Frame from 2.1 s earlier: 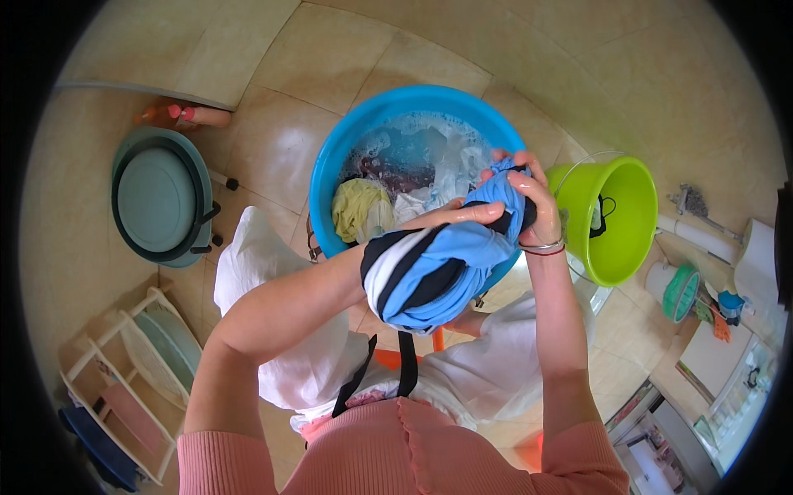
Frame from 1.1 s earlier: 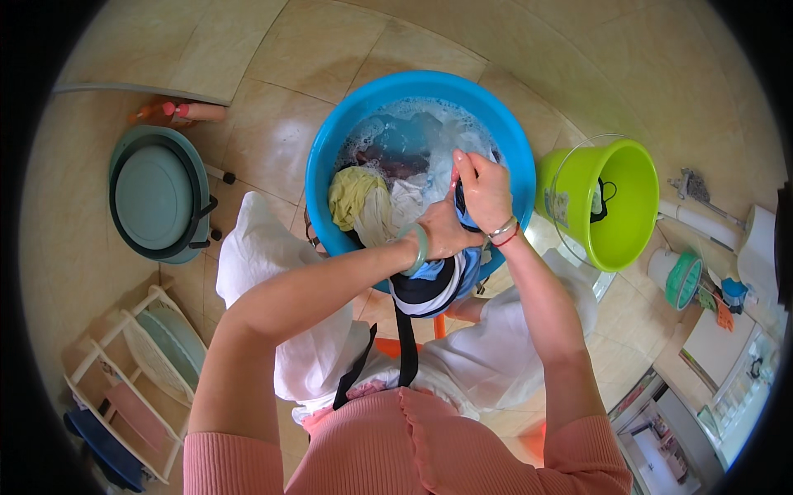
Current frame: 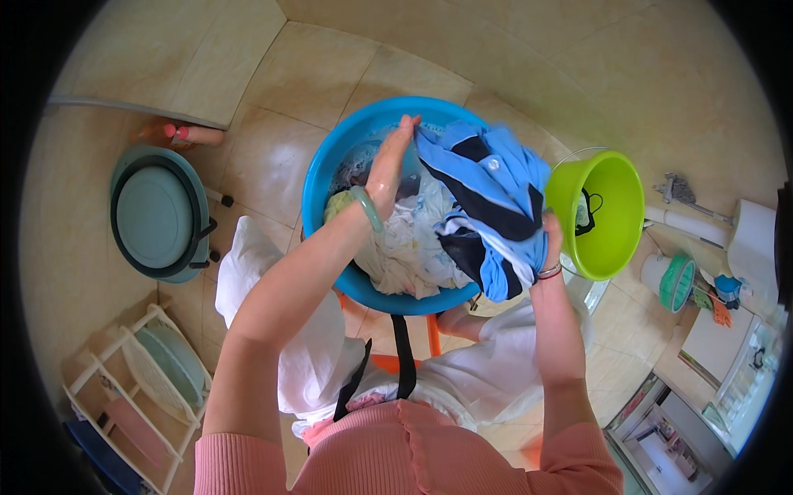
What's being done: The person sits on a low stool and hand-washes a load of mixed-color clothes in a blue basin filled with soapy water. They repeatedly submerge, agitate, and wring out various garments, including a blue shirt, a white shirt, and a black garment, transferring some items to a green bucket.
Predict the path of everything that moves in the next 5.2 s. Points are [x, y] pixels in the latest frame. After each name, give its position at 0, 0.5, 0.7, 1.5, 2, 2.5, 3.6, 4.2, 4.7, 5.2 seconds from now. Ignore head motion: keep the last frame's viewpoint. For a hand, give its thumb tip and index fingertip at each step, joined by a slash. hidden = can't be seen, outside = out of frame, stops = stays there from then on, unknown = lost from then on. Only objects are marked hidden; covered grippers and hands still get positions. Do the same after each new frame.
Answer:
blue shirt with black and white stripes: [489, 204] [479, 185] [484, 192] [615, 225] [611, 214] [584, 202] stops
white garment with pale blue print: [434, 198] [434, 198] [434, 198] [434, 198] [434, 198] [434, 198] [462, 205] [435, 216] [427, 209] [399, 217]
white and yellow shirt: [396, 254] [396, 254] [396, 254] [396, 254] [396, 254] [396, 254] [390, 220] [376, 220] stops
left hand: [406, 120]/[417, 125] [425, 124]/[453, 137] [424, 135]/[444, 149] [569, 185]/[592, 196] [610, 219]/[589, 200] [424, 220]/[431, 209] [396, 280]/[396, 272] [429, 185]/[412, 165] [414, 195]/[407, 196] [354, 195]/[353, 190]
right hand: [537, 220]/[504, 185] [506, 238]/[510, 206] [513, 234]/[519, 184] [624, 254]/[642, 220] [619, 224]/[625, 218] [539, 217]/[540, 210] [477, 233]/[477, 221] [402, 273]/[398, 262] [441, 241]/[448, 212] [443, 247]/[443, 223]

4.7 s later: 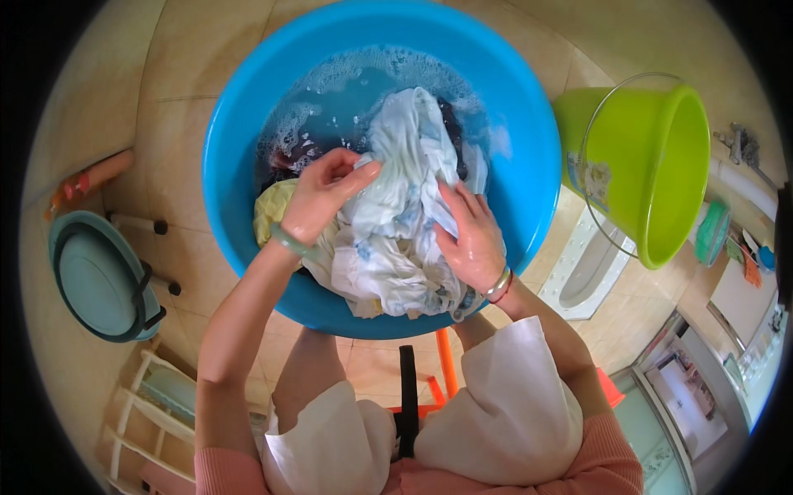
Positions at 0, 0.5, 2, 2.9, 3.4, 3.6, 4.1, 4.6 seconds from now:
white garment with pale blue print: [406, 186] [370, 209] [433, 189] stops
white and yellow shirt: [316, 241] [316, 241] [371, 215] [456, 184] [430, 184] [440, 193] [380, 225] [376, 218]
black garment: hidden hidden hidden [287, 211] [289, 242] [286, 241] [267, 202] [289, 236]
left hand: [377, 170]/[369, 171] [290, 186]/[288, 177] [389, 260]/[399, 251] [338, 247]/[353, 225] [291, 260]/[273, 242] [269, 255]/[239, 243] [286, 274]/[289, 253] [382, 280]/[415, 226]
right hand: [437, 228]/[442, 183] [442, 247]/[435, 211] [416, 210]/[390, 148] [524, 196]/[513, 189] [473, 159]/[498, 98] [443, 154]/[453, 118] [382, 300]/[375, 236] [447, 205]/[445, 189]

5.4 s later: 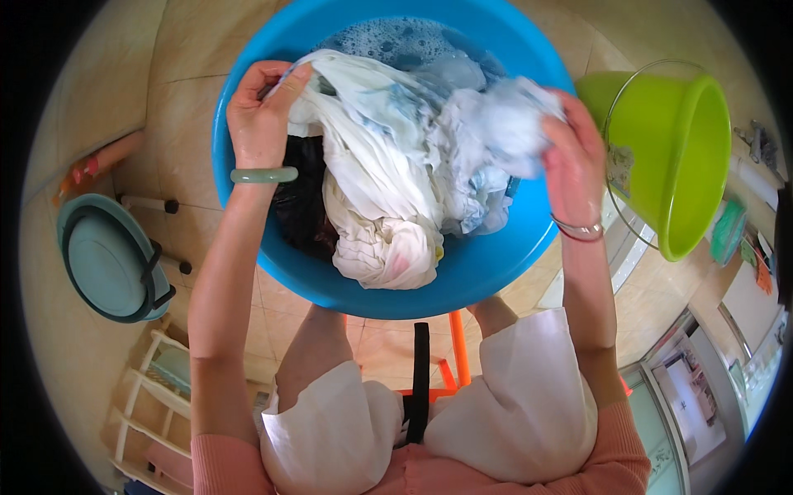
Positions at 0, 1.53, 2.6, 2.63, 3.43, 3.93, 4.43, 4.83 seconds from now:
white garment with pale blue print: [434, 136] [395, 189] [399, 45] [399, 39] [338, 81] stops
white and yellow shirt: [384, 241] [384, 241] [387, 173] [386, 166] [503, 149] [452, 107] [439, 135] [433, 193]
dark brown garment: hidden [486, 153] [464, 160] stops
left hand: [304, 68]/[298, 72] [392, 308]/[399, 289] [362, 111]/[363, 47] [367, 103]/[366, 42] [360, 224]/[383, 203] [428, 305]/[451, 309] [404, 284]/[445, 244] [426, 266]/[423, 160]
right hand: [549, 118]/[542, 92] [525, 158]/[520, 160] [440, 192]/[457, 142] [444, 185]/[460, 146] [734, 184]/[725, 135] [625, 62]/[627, 36] [478, 138]/[490, 57] [499, 191]/[503, 159]

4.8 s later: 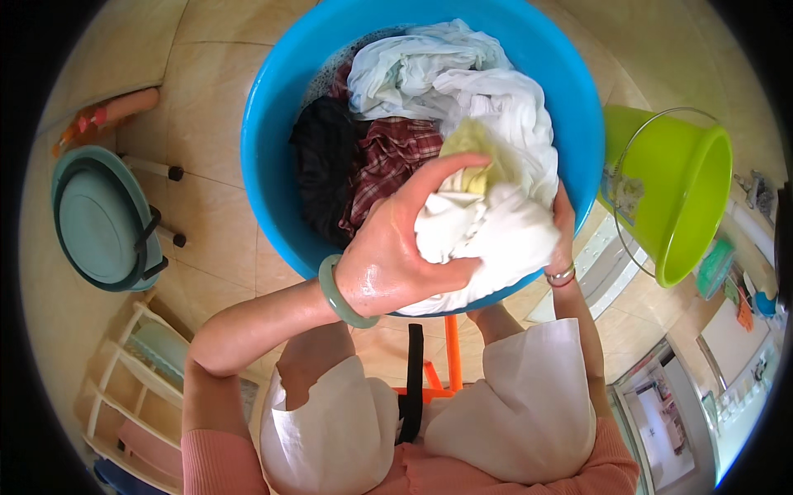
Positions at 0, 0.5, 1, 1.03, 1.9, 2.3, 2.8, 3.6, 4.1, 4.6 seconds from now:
white garment with pale blue print: [409, 68] [409, 68] [409, 68] [404, 74] [439, 203] [455, 250] [432, 219] [432, 219] [432, 219] [440, 237]
white and yellow shirt: [489, 198] [511, 133] [451, 196] [450, 195] [414, 274] stops
black garment: [326, 161] [326, 161] [326, 161] [326, 161] [266, 174] [186, 433] [535, 123] [547, 145] [523, 120] [522, 110]
maroon plaid garment: [390, 158] [390, 158] [390, 158] [390, 158] [390, 158] [390, 158] [390, 158] [347, 172] [351, 196] [336, 197]
left hand: [472, 265]/[487, 166] [554, 119]/[543, 34] [455, 286]/[498, 258] [455, 284]/[492, 257] [182, 183]/[172, 125] [132, 375]/[107, 98] [451, 52]/[449, 16] [347, 222]/[357, 200] [401, 139]/[381, 98] [391, 243]/[415, 217]
right hand: [523, 206]/[531, 176] [458, 273]/[458, 232] [456, 104]/[453, 44] [450, 101]/[447, 47] [431, 298]/[422, 284] [421, 202]/[428, 145] [634, 144]/[604, 107] [629, 180]/[609, 152] [528, 161]/[555, 131] [406, 145]/[407, 120]

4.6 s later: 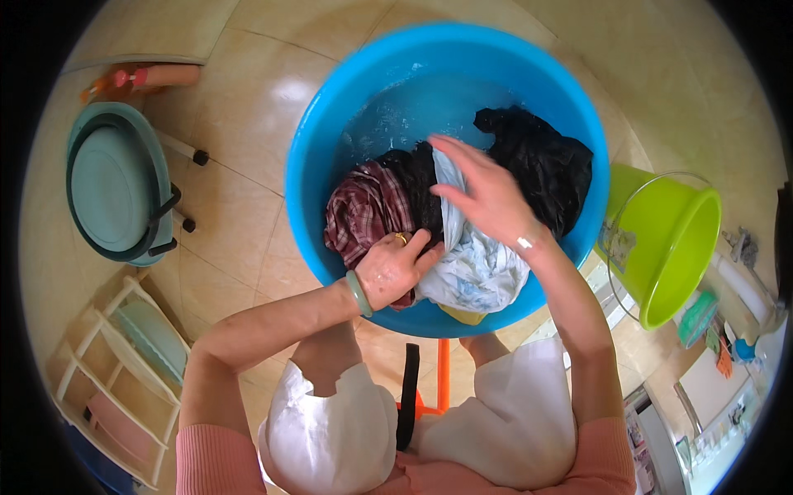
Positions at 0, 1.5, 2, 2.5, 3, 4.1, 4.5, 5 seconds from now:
white garment with pale blue print: [477, 266] [476, 241] stops
maroon plaid garment: [368, 217] [406, 229] stops
small brown-black garment: [413, 183] [422, 127] [427, 133] [466, 150] [448, 155] [435, 134] [420, 138] [420, 117]
left hand: [413, 267]/[440, 246] [414, 145]/[388, 102] [397, 96]/[409, 86] [451, 84]/[470, 101] [410, 109]/[422, 120] [435, 91]/[448, 85] [410, 92]/[420, 102] [401, 118]/[389, 94]
right hand: [447, 181]/[450, 158] [446, 129]/[452, 85] [422, 165]/[434, 138] [365, 215]/[385, 204] [460, 113]/[469, 116] [376, 208]/[355, 171] [401, 155]/[410, 149] [450, 118]/[465, 88]

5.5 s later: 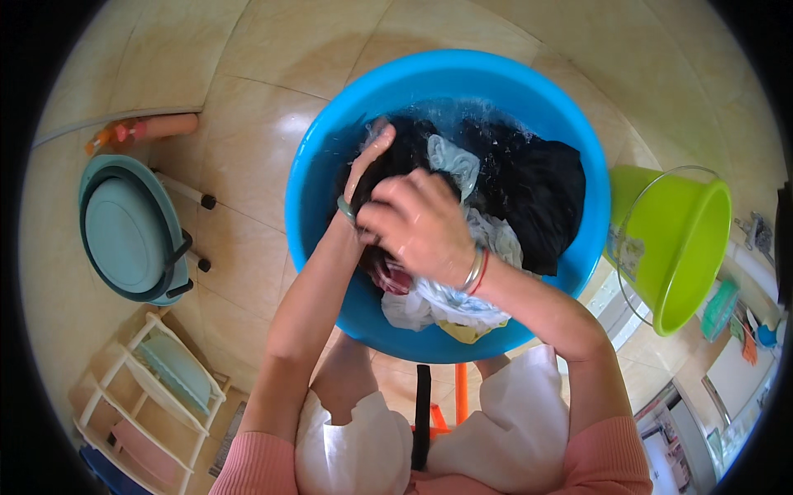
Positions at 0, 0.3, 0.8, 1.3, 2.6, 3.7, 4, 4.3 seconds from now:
small brown-black garment: [403, 161] [422, 179] [432, 189] [415, 160] [432, 180] [437, 182] [402, 180] [433, 188]
left hand: [386, 132]/[411, 125] [399, 133]/[419, 122] [391, 148]/[405, 144] [390, 146]/[385, 137] [387, 145]/[399, 141] [421, 145]/[434, 120] [401, 144]/[423, 131] [397, 147]/[413, 142]
right hand: [372, 232]/[374, 216] [335, 252]/[339, 238] [428, 125]/[436, 127] [442, 145]/[448, 120] [445, 115]/[450, 116] [350, 255]/[363, 245] [368, 210]/[384, 207] [450, 126]/[457, 129]

